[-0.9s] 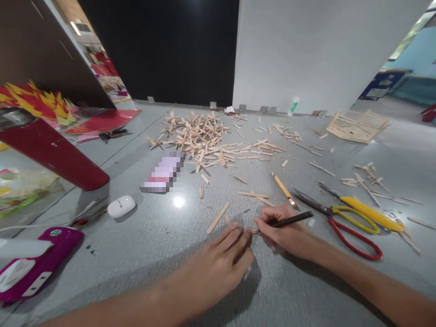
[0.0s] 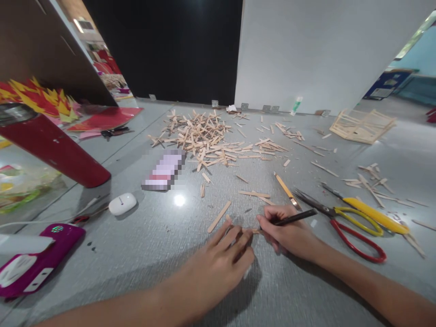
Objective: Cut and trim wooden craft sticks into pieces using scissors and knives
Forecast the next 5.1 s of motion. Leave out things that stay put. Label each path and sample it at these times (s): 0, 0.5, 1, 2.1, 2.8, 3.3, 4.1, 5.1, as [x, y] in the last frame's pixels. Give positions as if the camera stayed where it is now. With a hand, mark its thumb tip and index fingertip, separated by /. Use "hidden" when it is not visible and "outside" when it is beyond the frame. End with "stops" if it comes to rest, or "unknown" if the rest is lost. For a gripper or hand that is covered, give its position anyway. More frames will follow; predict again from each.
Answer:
black pen: [293, 218] [292, 220] [293, 220] [293, 219] [300, 225] [271, 197] stops
large yellow utility knife: [371, 213] [371, 213] [371, 213] [371, 213] [371, 213] [371, 213] [338, 217] [332, 247]
flat wooden craft stick: [255, 232] [254, 231] [255, 231] [254, 231] [250, 236] [242, 243] [254, 238] [258, 241]
flat wooden craft stick with mark: hidden hidden hidden hidden hidden [232, 251] hidden [215, 231]
left hand: [241, 260]/[248, 253] [242, 259]/[248, 253] [242, 259]/[248, 252] [239, 259]/[248, 252] [227, 250]/[243, 246] [226, 229]/[235, 238] [248, 279]/[262, 254] [257, 282]/[268, 253]
right hand: [251, 218]/[270, 235] [251, 221]/[273, 236] [255, 220]/[275, 235] [255, 218]/[276, 232] [271, 205]/[271, 210] [295, 191]/[287, 194] [350, 206]/[345, 213] [268, 228]/[271, 242]

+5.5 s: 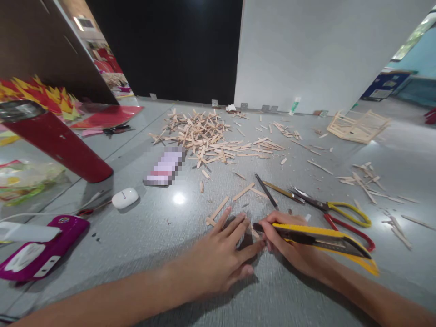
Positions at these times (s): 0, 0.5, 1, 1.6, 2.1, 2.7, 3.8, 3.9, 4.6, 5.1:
large yellow utility knife: [317, 239] [315, 238] [318, 250] [320, 251] [323, 255] [324, 254] [297, 228] [298, 226] [305, 218] [305, 218]
flat wooden craft stick: [255, 235] [256, 236] [256, 237] [256, 236] [256, 237] [245, 236] stops
left hand: [255, 272]/[266, 243] [254, 266]/[268, 241] [255, 267]/[266, 240] [256, 270]/[267, 248] [254, 268]/[266, 248] [231, 219]/[244, 220] unknown
right hand: [261, 224]/[268, 242] [261, 225]/[267, 242] [263, 224]/[269, 243] [263, 224]/[270, 243] [264, 227]/[276, 247] [271, 216]/[267, 223] [286, 208]/[275, 203] [288, 205]/[276, 201] [299, 196]/[288, 192] [298, 196]/[287, 192]

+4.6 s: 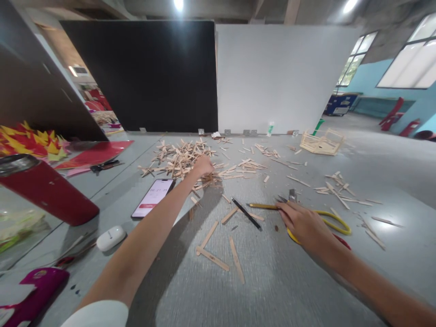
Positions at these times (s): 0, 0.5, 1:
left hand: [219, 167]/[214, 164] [219, 164]/[216, 162] [234, 165]/[230, 160]

